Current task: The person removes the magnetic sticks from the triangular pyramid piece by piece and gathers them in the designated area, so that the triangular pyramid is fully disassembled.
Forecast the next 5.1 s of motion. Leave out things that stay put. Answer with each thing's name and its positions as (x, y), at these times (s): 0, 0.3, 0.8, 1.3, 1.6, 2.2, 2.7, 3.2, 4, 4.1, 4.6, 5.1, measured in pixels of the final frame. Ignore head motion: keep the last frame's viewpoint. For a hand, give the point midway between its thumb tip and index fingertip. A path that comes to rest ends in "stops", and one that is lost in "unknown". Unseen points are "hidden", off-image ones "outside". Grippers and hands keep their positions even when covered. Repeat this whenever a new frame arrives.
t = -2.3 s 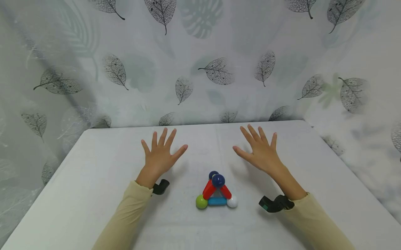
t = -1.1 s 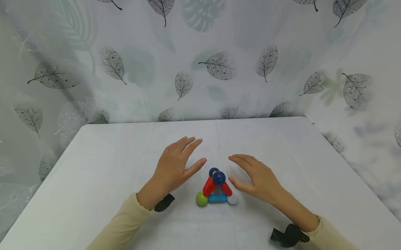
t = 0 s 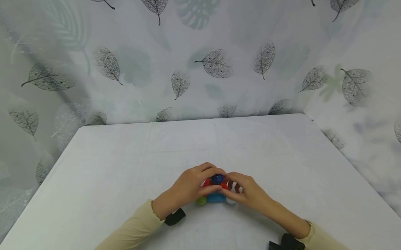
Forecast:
dark blue magnetic ball: (217, 178) (217, 179) (216, 180) (207, 178) (199, 176) (175, 181) (174, 184) stops
red magnetic stick: (207, 185) (207, 185) (207, 185) (203, 191) (200, 190) (187, 189) stops
left hand: (225, 183) (223, 183) (223, 185) (214, 182) (206, 180) (182, 186) (184, 190) (205, 194) (224, 191) (227, 192) (228, 194) (227, 191)
right hand: (224, 189) (222, 190) (222, 191) (222, 188) (223, 188) (223, 189) (222, 188) (222, 189) (226, 194) (227, 194) stops

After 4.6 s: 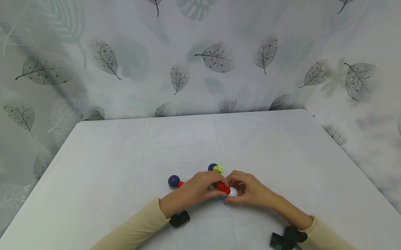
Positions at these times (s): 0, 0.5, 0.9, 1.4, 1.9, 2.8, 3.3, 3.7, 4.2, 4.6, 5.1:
red magnetic stick: (223, 187) (223, 184) (214, 176) (197, 156) (183, 136) (171, 134) stops
left hand: (229, 191) (227, 188) (217, 180) (201, 158) (187, 138) (175, 134) (175, 134) (176, 133) (191, 143) (205, 159) (218, 172)

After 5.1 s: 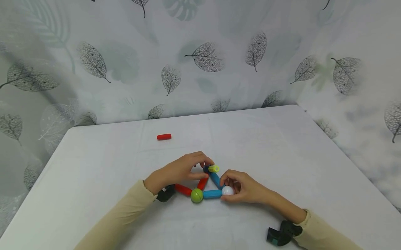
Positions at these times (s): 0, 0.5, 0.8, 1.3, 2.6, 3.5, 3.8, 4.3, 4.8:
yellow-green magnetic stick: (214, 168) (213, 169) (212, 168) (209, 164) (177, 148) (163, 140) stops
left hand: (212, 172) (215, 173) (214, 172) (212, 170) (177, 153) (161, 143) (161, 141) (160, 142) (167, 148)

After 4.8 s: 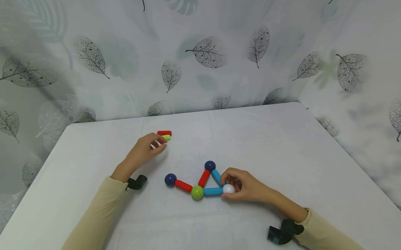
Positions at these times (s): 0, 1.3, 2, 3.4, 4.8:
dark blue magnetic ball: (170, 180) (170, 179) (164, 175) (177, 152) (193, 128)
left hand: (167, 146) (178, 183) (175, 182) (185, 155) (198, 131)

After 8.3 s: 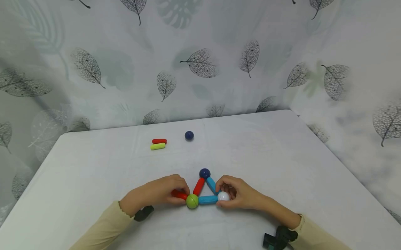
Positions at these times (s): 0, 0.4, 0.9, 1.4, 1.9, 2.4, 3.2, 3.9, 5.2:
red magnetic stick: (180, 195) (170, 200) (162, 195) (154, 191) (154, 184) (157, 166) (159, 150) hidden (157, 150)
left hand: (188, 201) (188, 199) (179, 193) (164, 193) (159, 186) (162, 169) (160, 153) (167, 158) (201, 206)

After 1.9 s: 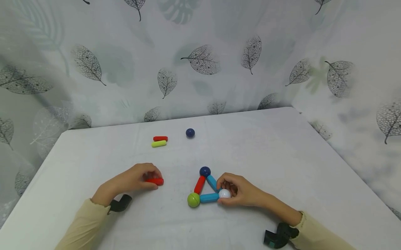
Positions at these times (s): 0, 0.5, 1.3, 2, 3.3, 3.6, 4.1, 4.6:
red magnetic stick: (155, 181) (158, 164) (160, 148) hidden (158, 148) stops
green magnetic ball: (194, 200) (194, 200) (194, 200) (194, 200) (194, 199) (194, 200) (191, 196) (188, 175)
left hand: (160, 184) (163, 167) (161, 150) (168, 155) (202, 204) (201, 203) (199, 199) (194, 179)

